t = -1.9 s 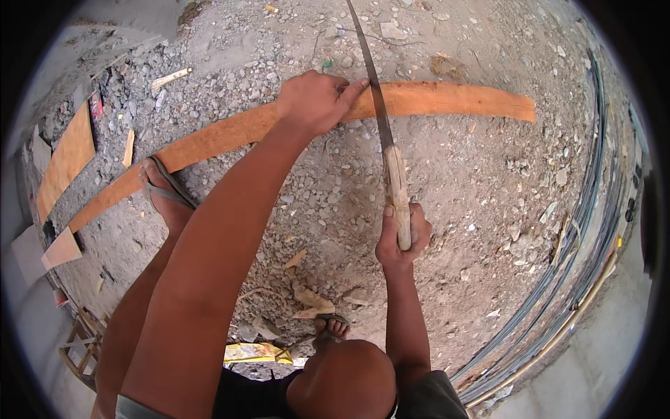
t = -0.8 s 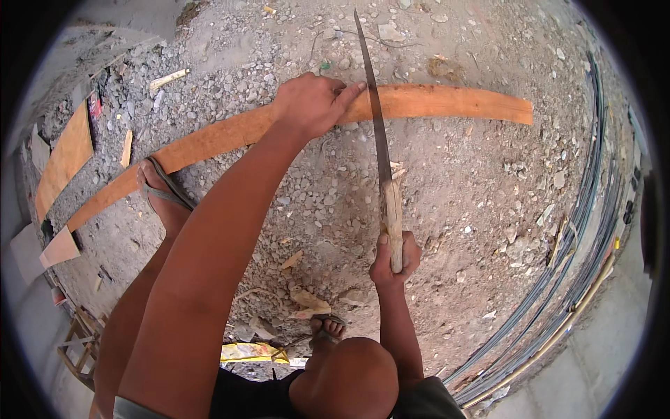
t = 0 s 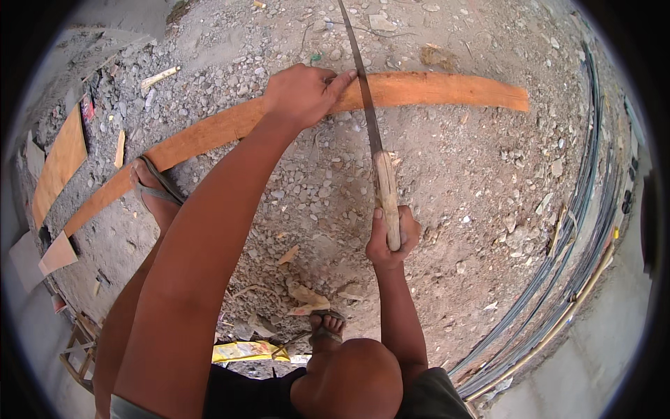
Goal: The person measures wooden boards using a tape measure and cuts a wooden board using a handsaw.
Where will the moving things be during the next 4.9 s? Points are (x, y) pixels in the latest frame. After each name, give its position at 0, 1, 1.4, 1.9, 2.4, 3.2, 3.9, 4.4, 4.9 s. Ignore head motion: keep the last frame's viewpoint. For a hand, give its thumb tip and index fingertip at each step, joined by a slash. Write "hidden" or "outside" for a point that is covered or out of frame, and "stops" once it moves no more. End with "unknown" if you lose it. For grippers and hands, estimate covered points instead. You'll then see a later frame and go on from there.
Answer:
handsaw with wooden handle: (376, 140) (375, 113) (378, 124) (392, 193) (396, 192) (379, 191) (377, 121) (372, 108) (369, 115)
left hand: (355, 76)/(330, 93) (353, 80)/(328, 88) (353, 76)/(328, 90) (340, 71)/(322, 92) (342, 72)/(326, 91) (333, 74)/(318, 96) (342, 71)/(325, 94) (341, 73)/(322, 94) (336, 75)/(318, 94)
right hand: (377, 214)/(378, 222) (379, 193)/(384, 207) (382, 197)/(387, 213) (394, 268)/(400, 288) (399, 271)/(401, 284) (381, 266)/(384, 267) (380, 193)/(384, 194) (374, 177)/(382, 195) (375, 180)/(380, 189)

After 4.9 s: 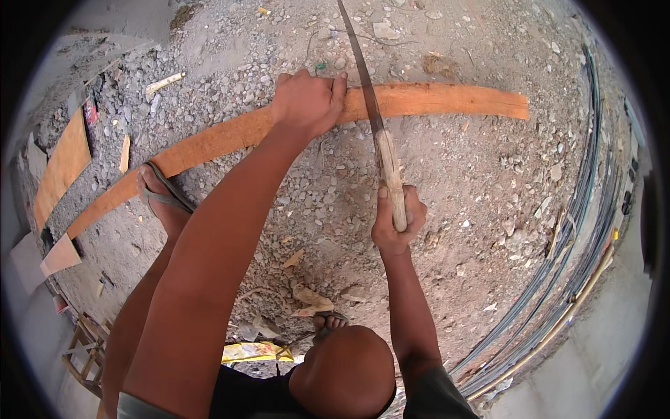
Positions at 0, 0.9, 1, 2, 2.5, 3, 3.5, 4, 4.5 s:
handsaw with wooden handle: (376, 120) (389, 204) (379, 113) (375, 110) (372, 128) (376, 174) (384, 208) (393, 211) (401, 214)
right hand: (381, 185)/(386, 193) (395, 265)/(405, 237) (387, 183)/(392, 149) (384, 191)/(389, 156) (381, 200)/(384, 168) (384, 237)/(388, 205) (389, 273)/(395, 241) (402, 297)/(406, 262) (411, 302)/(417, 267)

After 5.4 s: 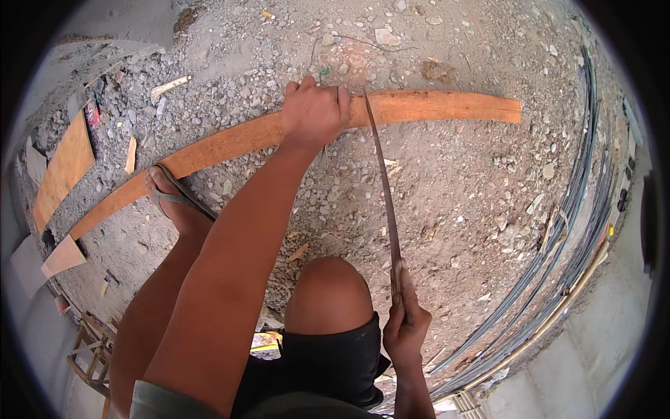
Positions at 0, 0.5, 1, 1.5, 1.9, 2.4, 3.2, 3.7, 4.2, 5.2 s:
handsaw with wooden handle: (390, 213) (391, 212) (384, 195) (381, 188) (381, 216) (384, 196) (380, 205) (382, 210) (388, 202) (370, 141)
left hand: (344, 90)/(328, 106) (346, 89)/(331, 103) (343, 91)/(326, 107) (343, 89)/(327, 106) (340, 88)/(325, 104) (345, 90)/(329, 107) (336, 98)/(324, 111) (337, 102)/(327, 114) (343, 95)/(331, 109) (341, 92)/(329, 109)
right hand: (398, 287)/(403, 256) (397, 275)/(401, 247) (391, 261)/(398, 232) (388, 258)/(397, 235) (388, 285)/(395, 262) (393, 268)/(400, 246) (380, 280)/(395, 253) (386, 273)/(397, 250) (396, 264)/(404, 240) (379, 209)/(390, 183)

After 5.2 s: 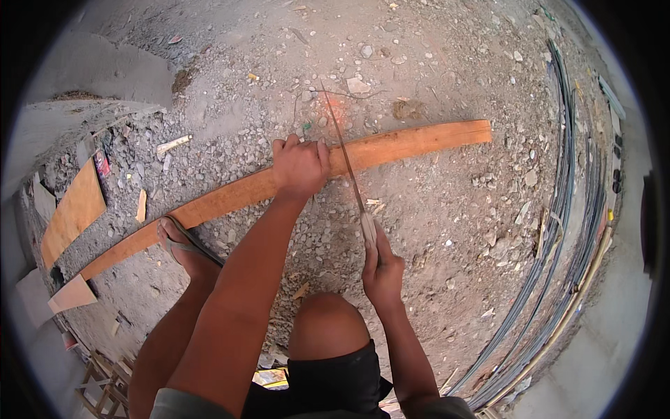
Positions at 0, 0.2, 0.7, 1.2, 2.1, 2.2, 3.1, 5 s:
handsaw with wooden handle: (353, 183) (351, 201) (355, 233) (367, 246) (380, 248) (378, 226) (384, 249) (357, 180)
long orange wooden board: (261, 186) (252, 189) (241, 183) (247, 186) (264, 184) (264, 182) (269, 182) (263, 185)
left hand: (322, 142)/(314, 158) (314, 141)/(305, 155) (301, 133)/(291, 145) (315, 134)/(300, 147) (329, 141)/(317, 157) (331, 138)/(321, 154) (333, 141)/(323, 156) (324, 141)/(316, 156)
right hand: (368, 243)/(375, 219) (364, 260)/(373, 236) (364, 293)/(377, 272) (379, 301)/(387, 281) (392, 303)/(396, 283) (393, 285)/(398, 264) (396, 310)/(402, 288) (376, 241)/(380, 219)

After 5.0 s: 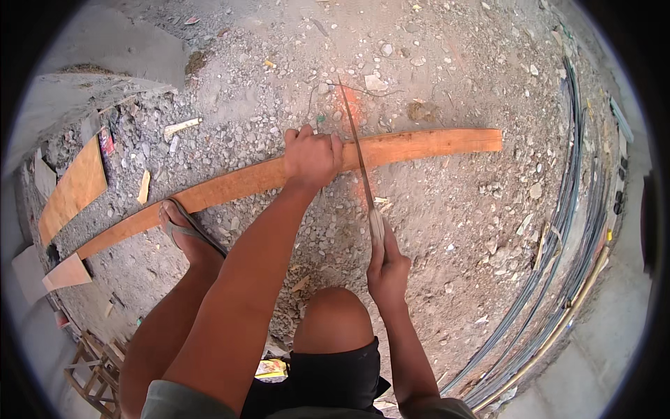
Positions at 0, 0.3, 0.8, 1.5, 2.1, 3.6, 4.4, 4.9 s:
handsaw with wooden handle: (364, 178) (373, 230) (370, 210) (349, 186) (369, 239) (362, 191) (375, 238) (373, 237)
long orange wooden board: (269, 175) (265, 174) (268, 174) (254, 178) (255, 180) (265, 176) stops
right hand: (378, 240)/(384, 219) (383, 287)/(391, 264) (384, 269)/(392, 247) (373, 242)/(378, 221) (369, 290)/(383, 266) (376, 255)/(386, 232) (382, 288)/(392, 265) (381, 283)/(390, 260)

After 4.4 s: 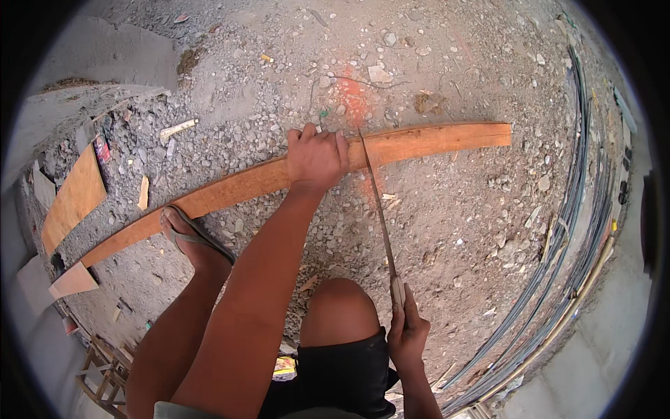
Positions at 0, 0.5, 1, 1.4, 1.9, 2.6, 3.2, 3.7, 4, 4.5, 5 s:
handsaw with wooden handle: (385, 237) (383, 235) (376, 209) (383, 232) (375, 210) (360, 191) (382, 232) (373, 200) (366, 214) (372, 230) (372, 242)
long orange wooden board: (272, 175) (271, 174) (270, 175) (273, 173) (270, 175) (262, 180) (271, 173) (263, 176) (253, 178) (253, 174) (243, 174)
left hand: (339, 136)/(330, 150) (338, 130)/(330, 145) (343, 133)/(332, 148) (339, 132)/(330, 146) (342, 135)/(333, 147) (335, 140)/(328, 153) (338, 133)/(331, 147) (330, 135)/(323, 143) (318, 133)/(312, 142) (321, 127)/(309, 138) (320, 119)/(304, 130)
right hand: (393, 288)/(402, 265) (391, 282)/(400, 259) (389, 265)/(397, 243) (390, 281)/(399, 259) (388, 268)/(398, 245) (378, 253)/(387, 230) (389, 282)/(399, 259) (378, 262)/(390, 240) (365, 267)/(376, 246) (376, 282)/(387, 262) (376, 286)/(386, 265)

